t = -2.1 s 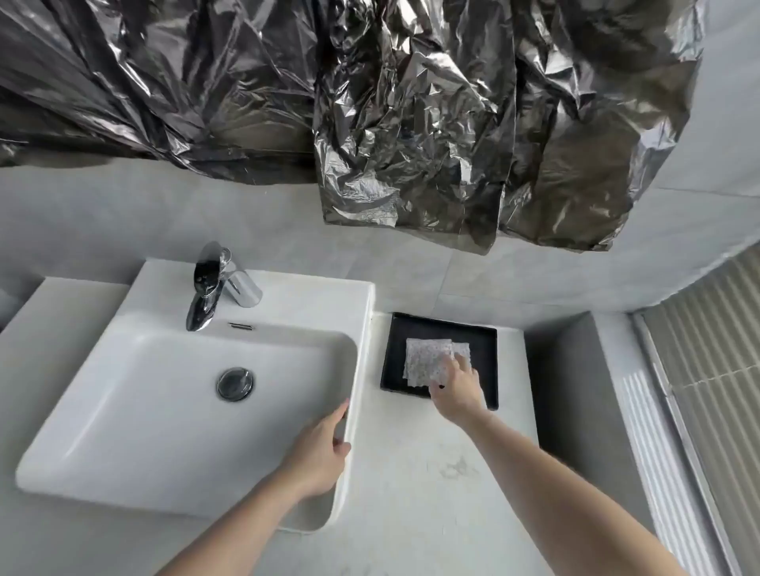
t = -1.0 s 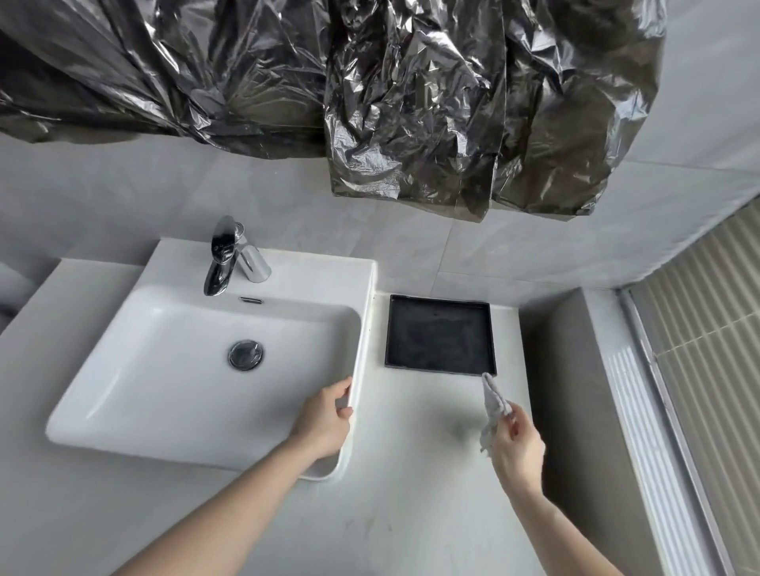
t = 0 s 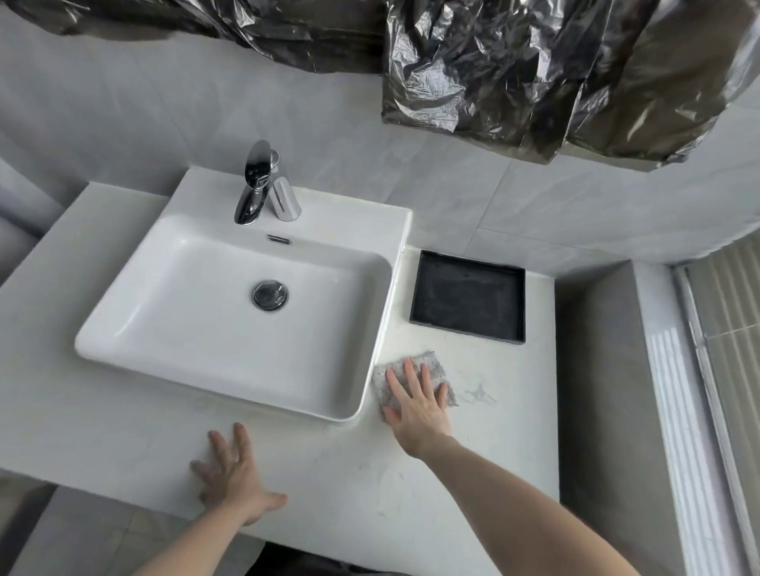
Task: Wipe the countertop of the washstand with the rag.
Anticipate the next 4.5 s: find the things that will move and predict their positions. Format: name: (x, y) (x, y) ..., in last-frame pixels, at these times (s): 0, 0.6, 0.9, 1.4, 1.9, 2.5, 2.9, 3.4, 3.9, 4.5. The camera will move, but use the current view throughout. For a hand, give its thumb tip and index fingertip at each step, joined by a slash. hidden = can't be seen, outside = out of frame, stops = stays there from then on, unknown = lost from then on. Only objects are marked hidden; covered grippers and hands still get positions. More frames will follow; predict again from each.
small gray rag: (412, 382) (471, 378) (409, 377) (514, 380) (428, 391) (466, 384) (448, 404) (495, 408) (449, 423) (433, 427)
right hand: (389, 402)/(394, 368) (429, 378)/(457, 356) (399, 404)/(395, 370) (501, 389)/(502, 368) (398, 409)/(411, 372) (454, 393)/(455, 370) (434, 421)/(432, 390) (482, 418)/(484, 395) (420, 430)/(439, 400) (404, 429)/(424, 399)

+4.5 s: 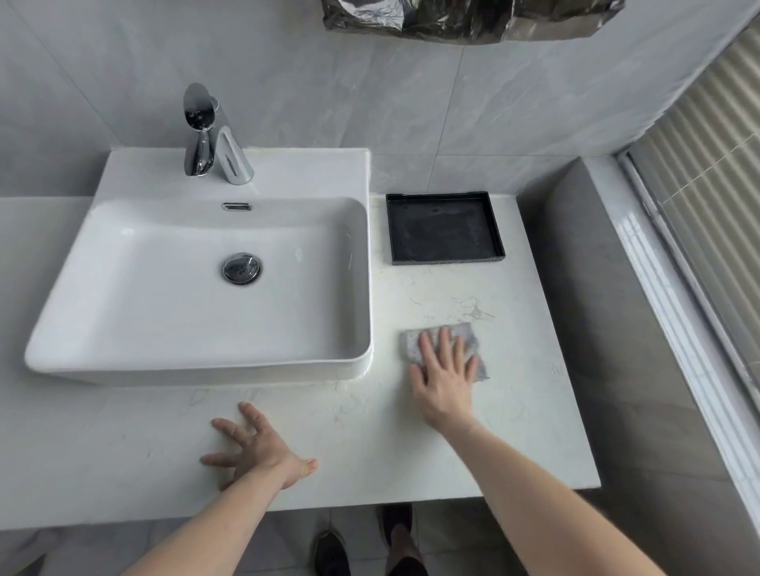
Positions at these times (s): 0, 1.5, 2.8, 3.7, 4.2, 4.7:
small gray rag: (443, 353) (549, 367) (463, 426) (484, 458) (569, 445) (434, 462)
left hand: (323, 459)/(244, 401) (324, 462)/(247, 413) stops
right hand: (415, 362)/(427, 331) (554, 380)/(550, 356) (435, 439)/(448, 399) (464, 475)/(473, 434) (539, 451)/(569, 432) (404, 483)/(419, 439)

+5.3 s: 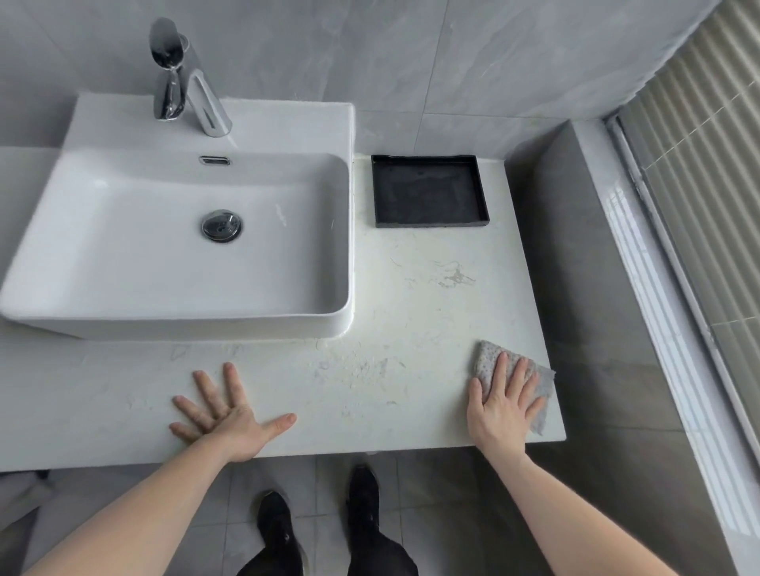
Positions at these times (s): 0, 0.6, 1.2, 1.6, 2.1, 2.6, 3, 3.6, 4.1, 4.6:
small gray rag: (513, 380) (343, 379) (367, 373) (204, 380) (374, 376) (230, 362) (313, 360) (306, 363) (151, 372) (250, 378)
left hand: (303, 412)/(227, 367) (291, 426)/(226, 370) (82, 444)/(35, 385) (87, 445)/(37, 385) (86, 444)/(37, 385) (85, 442)/(36, 384) (84, 443)/(32, 384) (76, 445)/(31, 383) outside outside
right hand: (478, 380)/(506, 358) (319, 395)/(331, 357) (330, 377)/(362, 348) (174, 404)/(195, 362) (343, 389)/(376, 366) (198, 382)/(226, 344) (294, 386)/(308, 348) (269, 373)/(306, 350) (126, 397)/(151, 358) (212, 381)/(256, 362)

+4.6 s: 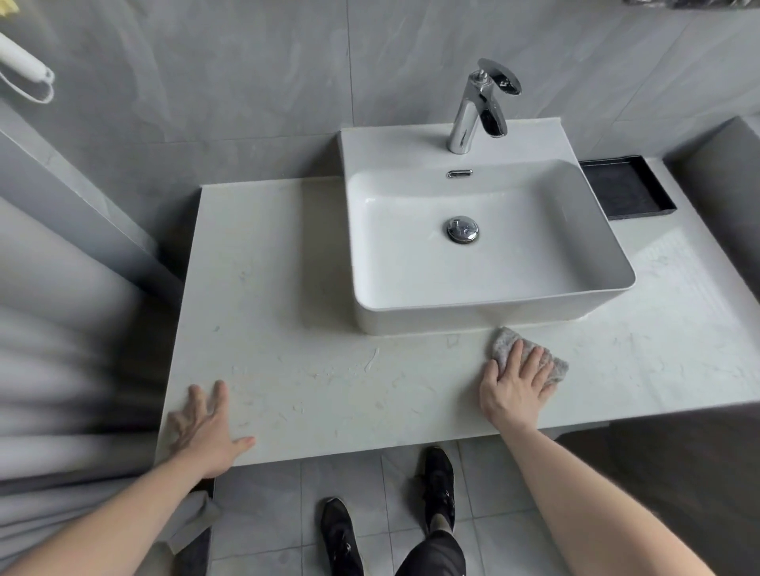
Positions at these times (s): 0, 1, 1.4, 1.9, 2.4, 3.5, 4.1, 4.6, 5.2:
small gray rag: (527, 357) (537, 364) (480, 362) (469, 375) (579, 340) (545, 362) (433, 389) (596, 339) (410, 378)
right hand: (493, 363)/(520, 345) (512, 373)/(532, 353) (448, 375)/(471, 348) (455, 398)/(462, 361) (565, 352)/(586, 338) (530, 370)/(558, 351) (446, 409)/(436, 373) (588, 341)/(605, 333) (419, 404)/(407, 365)

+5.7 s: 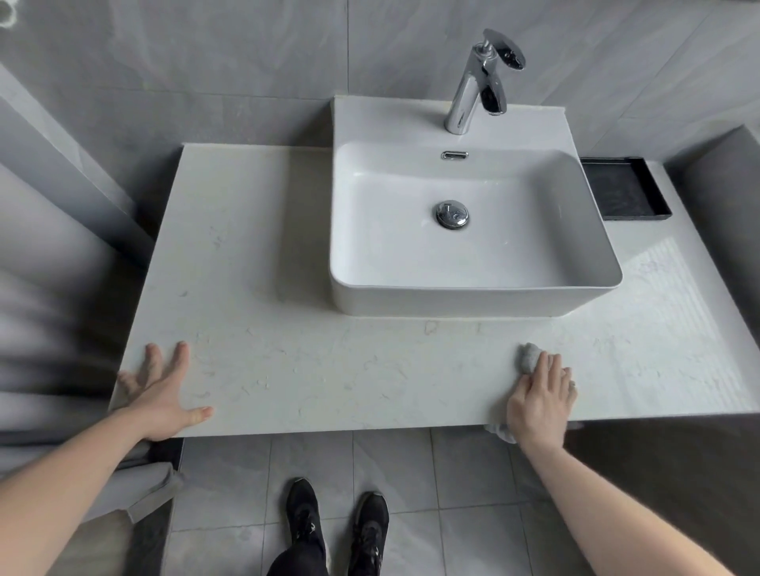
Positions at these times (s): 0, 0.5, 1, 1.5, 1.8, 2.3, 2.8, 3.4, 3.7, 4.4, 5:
small gray rag: (540, 366) (309, 394) (459, 355) (239, 379) (301, 375) (316, 364) (153, 387) (309, 338) (139, 352) (344, 342) (123, 405)
left hand: (215, 410)/(181, 347) (213, 410)/(181, 346) (212, 412)/(182, 342) (212, 405)/(181, 342) (154, 394)/(147, 346) (130, 405)/(136, 374) (128, 405)/(136, 368) (124, 404)/(130, 366) (132, 395)/(143, 373) (120, 400)/(127, 364) (92, 446)/(113, 430)
right hand: (528, 381)/(547, 359) (319, 429)/(309, 372) (453, 373)/(466, 346) (241, 420)/(244, 359) (313, 415)/(311, 360) (297, 381)/(327, 353) (178, 420)/(155, 367) (293, 357)/(318, 328) (143, 377)/(138, 332) (326, 361)/(352, 332) (137, 435)/(117, 387)

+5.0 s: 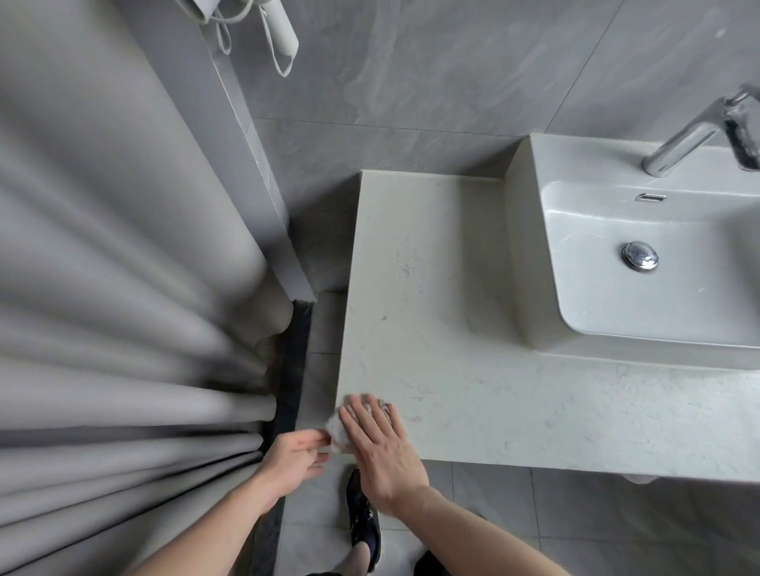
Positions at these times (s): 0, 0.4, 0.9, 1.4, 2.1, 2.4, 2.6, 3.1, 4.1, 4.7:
small gray rag: (351, 423) (406, 387) (568, 385) (411, 339) (435, 291) (368, 322) (405, 297) (440, 254) (462, 263) (404, 274)
left hand: (312, 455)/(331, 442) (330, 401)/(338, 383) (355, 353)/(334, 358) (354, 353)/(342, 367) stops
right hand: (365, 452)/(346, 406) (410, 408)/(406, 368) (558, 404)/(579, 381) (407, 355)/(405, 319) (430, 309)/(433, 282) (363, 339)/(361, 309) (414, 319)/(404, 288) (431, 272)/(439, 248) (454, 279)/(463, 259) (413, 287)/(402, 267)

